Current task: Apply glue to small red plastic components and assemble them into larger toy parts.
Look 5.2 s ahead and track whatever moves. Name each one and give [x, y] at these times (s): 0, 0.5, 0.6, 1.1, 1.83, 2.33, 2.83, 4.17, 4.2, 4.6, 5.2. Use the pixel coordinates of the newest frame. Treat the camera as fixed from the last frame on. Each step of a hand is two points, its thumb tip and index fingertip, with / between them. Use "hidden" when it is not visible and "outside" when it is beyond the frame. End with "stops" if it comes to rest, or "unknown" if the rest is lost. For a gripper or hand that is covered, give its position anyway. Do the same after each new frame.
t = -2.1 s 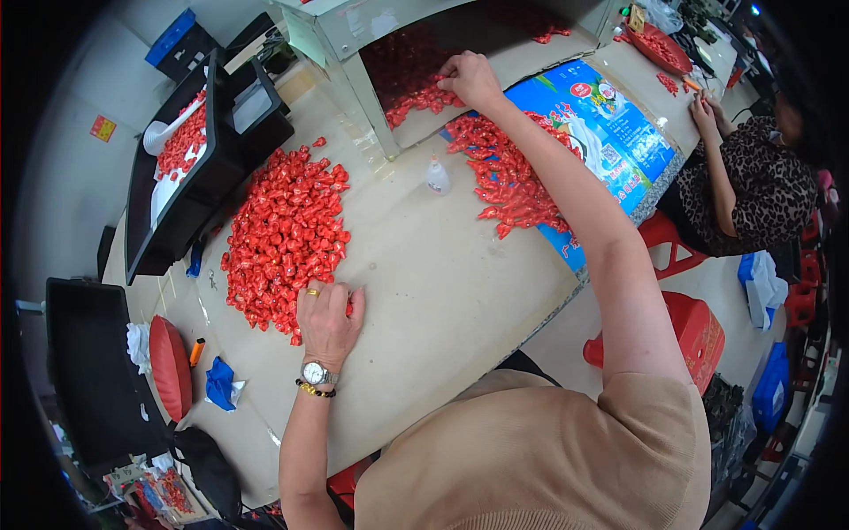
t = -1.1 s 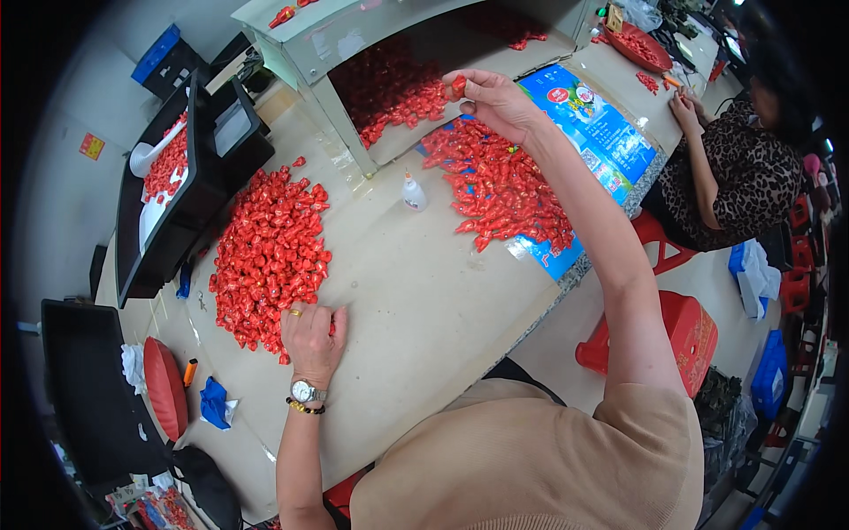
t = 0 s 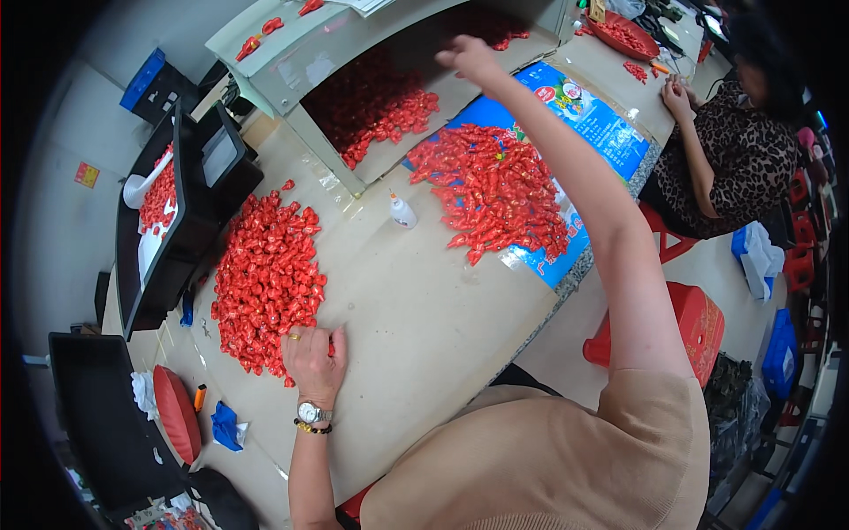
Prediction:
handful of red plastic pieces: hidden hidden hidden hidden hidden [377, 74] [451, 167] [367, 357] stops
handful of red plastic pieces: hidden hidden hidden hidden hidden hidden hidden [271, 375] [267, 375] [243, 388] [270, 374]
left hand: [336, 329]/[328, 343] [333, 331]/[327, 339] [333, 331]/[327, 342] [331, 331]/[326, 338] [332, 332]/[326, 344] [334, 330]/[326, 344] [342, 325]/[329, 339] [232, 352]/[247, 367] [225, 353]/[240, 369] [227, 380]/[231, 385] [244, 361]/[249, 356]
right hand: [433, 57]/[446, 44] [350, 122]/[349, 76] [346, 118]/[346, 76] [348, 102]/[348, 78] [348, 98]/[344, 79] [372, 67]/[372, 58] [433, 130]/[422, 134] [372, 317]/[350, 311] [375, 313]/[351, 307] [397, 291]/[375, 287] [412, 277]/[403, 269]

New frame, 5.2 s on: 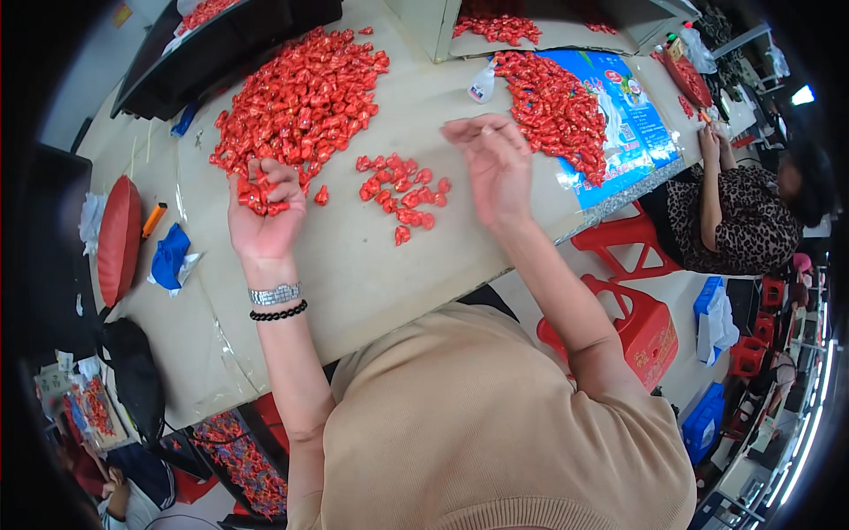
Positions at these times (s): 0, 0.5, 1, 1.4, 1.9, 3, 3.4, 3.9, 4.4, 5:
small white glue bottle: [483, 85] [490, 76] [423, 62] [400, 91] [416, 118] [410, 131] stops
handful of red plastic pieces: [260, 193] [306, 189] [308, 172] [314, 184] [342, 196] stops
red plastic toy body piece: hidden hidden hidden [306, 141] [343, 153] [351, 160] [352, 160] [349, 157] stops
left hand: [236, 171]/[250, 158] [280, 166]/[306, 145] [271, 136]/[300, 128] [287, 147]/[305, 138] [326, 157]/[342, 152] [331, 161]/[351, 154] [332, 160]/[350, 155] [331, 160]/[346, 155] [330, 163]/[341, 150] [335, 163]/[338, 145]
right hand: [485, 131]/[479, 121] [477, 83]/[494, 64] [415, 70]/[405, 30] [392, 106]/[406, 70] [422, 121]/[429, 96] [414, 138]/[411, 115] stops

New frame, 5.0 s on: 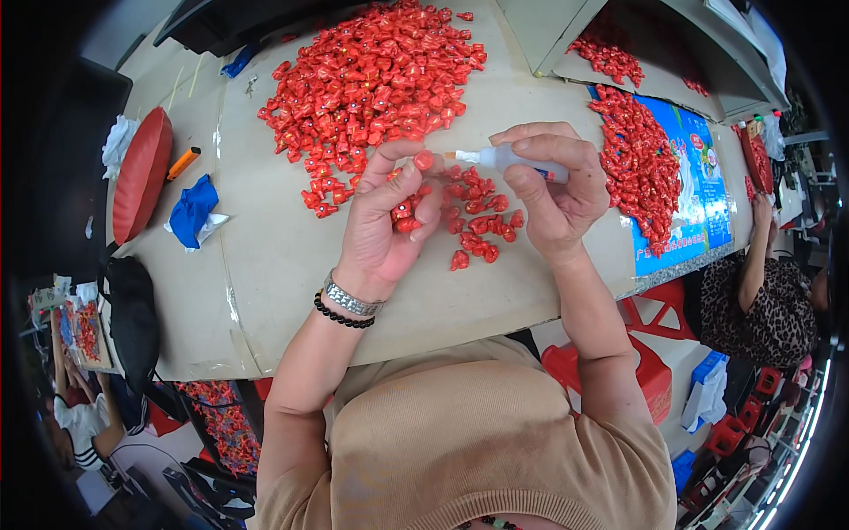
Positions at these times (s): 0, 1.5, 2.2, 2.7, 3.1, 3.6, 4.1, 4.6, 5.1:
small white glue bottle: [519, 160] [521, 156] [518, 149] [521, 152] [518, 152] [522, 150] [523, 148] [527, 146] [566, 98]
handful of red plastic pieces: [407, 211] [401, 212] [401, 210] [409, 212] [413, 215] [414, 215] [408, 211] [409, 213] [381, 189]
red plastic toy body piece: [423, 160] [414, 158] [412, 159] [419, 160] [425, 164] [427, 166] [414, 161] [416, 164] [379, 137]
left hand: [410, 165]/[417, 144] [402, 166]/[401, 142] [398, 170]/[400, 141] [401, 165]/[417, 149] [407, 166]/[425, 154] [409, 167]/[426, 156] [396, 161]/[415, 154] [396, 163]/[417, 155] [355, 140]/[382, 141]
right hand: [507, 167]/[522, 146] [519, 154]/[530, 134] [520, 142]/[526, 129] [524, 148]/[529, 132] [519, 146]/[525, 129] [523, 143]/[529, 129] [526, 139]/[531, 126] [532, 136]/[536, 124] [548, 109]/[559, 90]

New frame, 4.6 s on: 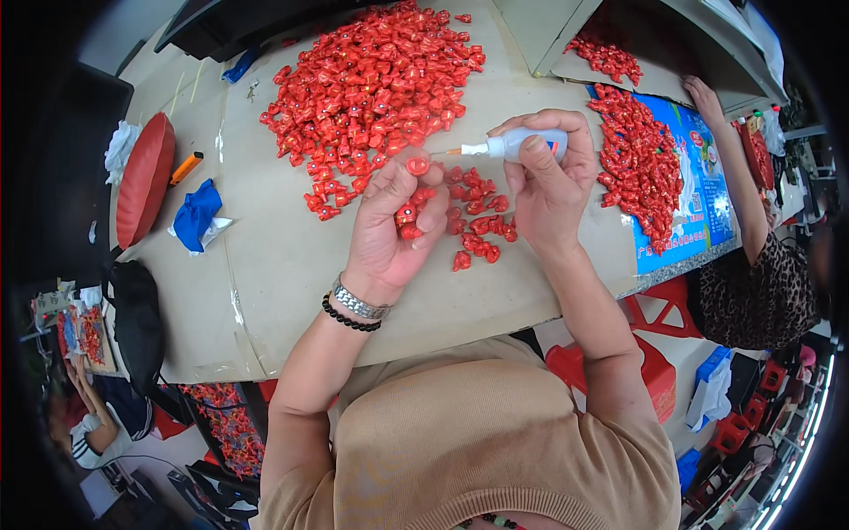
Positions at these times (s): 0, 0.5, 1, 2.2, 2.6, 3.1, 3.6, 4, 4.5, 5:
small white glue bottle: [527, 146] [565, 98] [552, 221] [520, 136] [513, 145] [517, 148] [526, 160] [518, 168] [513, 174] [524, 165]
handful of red plastic pieces: [411, 213] [384, 191] [388, 191] [417, 210] [413, 213] [419, 216] [421, 212] [416, 205] [413, 201] [412, 200]
red plastic toy body piece: [418, 166] [381, 139] [389, 141] [432, 159] [430, 160] [438, 162] [448, 166] stops
red plastic toy top piece: hidden [519, 218] [518, 218] [461, 140] [461, 149] [455, 161] [462, 153] [458, 161] [457, 165] [461, 159]
left hand: [397, 165]/[419, 157] [358, 143]/[384, 143] [367, 143]/[390, 142] [414, 157]/[426, 157] [407, 160]/[427, 158] [419, 162]/[435, 161] [434, 167]/[443, 166] [436, 168]/[441, 171] stops
right hand: [531, 136]/[535, 124] [547, 109]/[557, 90] [532, 227]/[526, 212] [466, 145]/[465, 128] [470, 155]/[467, 140] [467, 156]/[466, 147] [480, 156]/[471, 139] [474, 164]/[465, 145] [472, 168]/[469, 153] [478, 160]/[477, 151]

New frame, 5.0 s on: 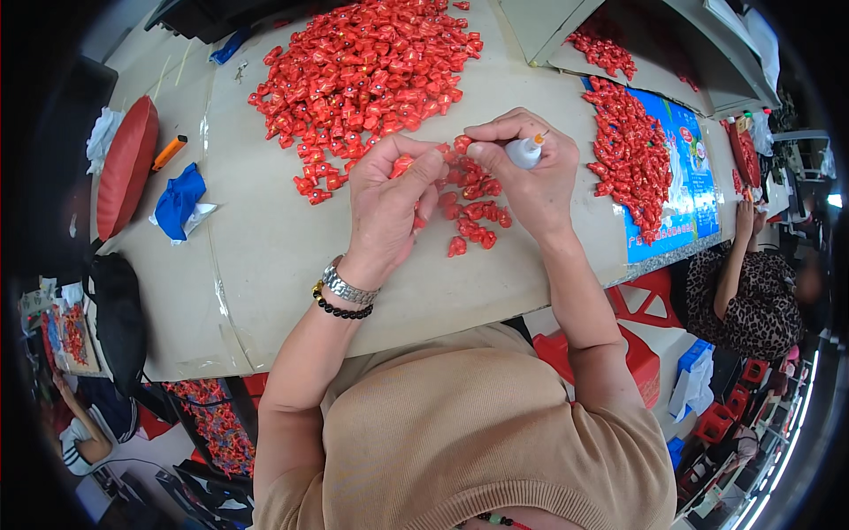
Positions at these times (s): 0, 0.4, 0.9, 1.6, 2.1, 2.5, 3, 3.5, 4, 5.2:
small white glue bottle: [524, 152] [512, 159] [506, 164] [505, 163] [508, 178] [507, 182] [541, 135] [627, 162] [532, 127] [500, 143]
handful of red plastic pieces: [409, 184] [409, 185] [404, 180] [389, 164] [396, 174] [399, 183] [396, 177] [415, 187] [409, 189] [407, 190]
red plastic toy body piece: [444, 154] [445, 155] [441, 159] [427, 139] [437, 153] [438, 158] [463, 112] hidden hidden hidden
red plastic toy top piece: [463, 143] [456, 150] [451, 158] [444, 138] [451, 158] [451, 165] [483, 113] hidden hidden hidden
red plastic toy body piece: hidden hidden hidden hidden hidden hidden hidden [424, 154] [422, 136] [412, 137]
left hand: [434, 152]/[434, 157] [437, 154]/[435, 160] [437, 160]/[437, 166] [421, 141]/[423, 128] [433, 159]/[435, 142] [434, 163]/[434, 148] [413, 137]/[422, 117] [404, 144]/[443, 133] [386, 128]/[435, 120] [389, 134]/[421, 134]
right hand: [477, 146]/[477, 136] [468, 153]/[468, 142] [455, 164]/[460, 153] [455, 152]/[464, 131] [450, 166]/[460, 152] [450, 172]/[460, 158] [494, 121]/[501, 119] [608, 158]/[615, 153] [502, 138]/[520, 92] [493, 155]/[506, 135]

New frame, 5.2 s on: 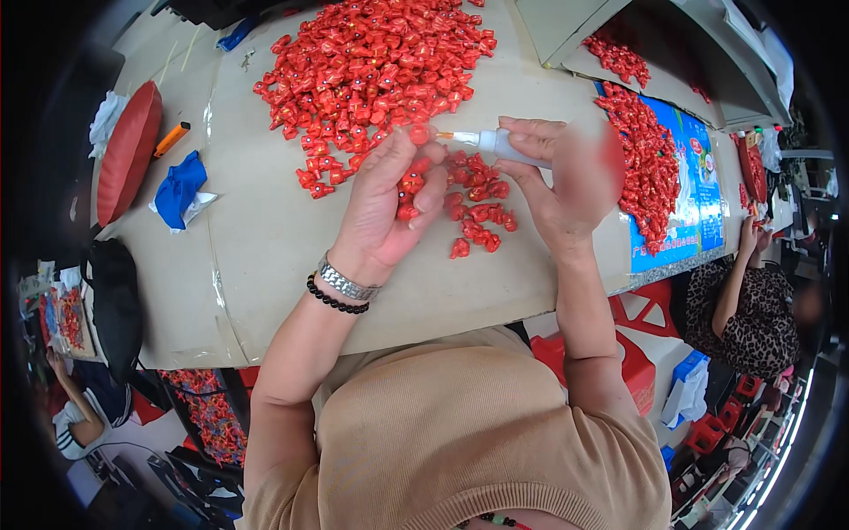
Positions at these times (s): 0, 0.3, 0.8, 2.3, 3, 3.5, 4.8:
left hand: [396, 130]/[429, 132] [399, 130]/[426, 136] [401, 131]/[431, 138] [398, 130]/[417, 131] [402, 135]/[408, 118] [387, 130]/[416, 131] [379, 126]/[426, 150]

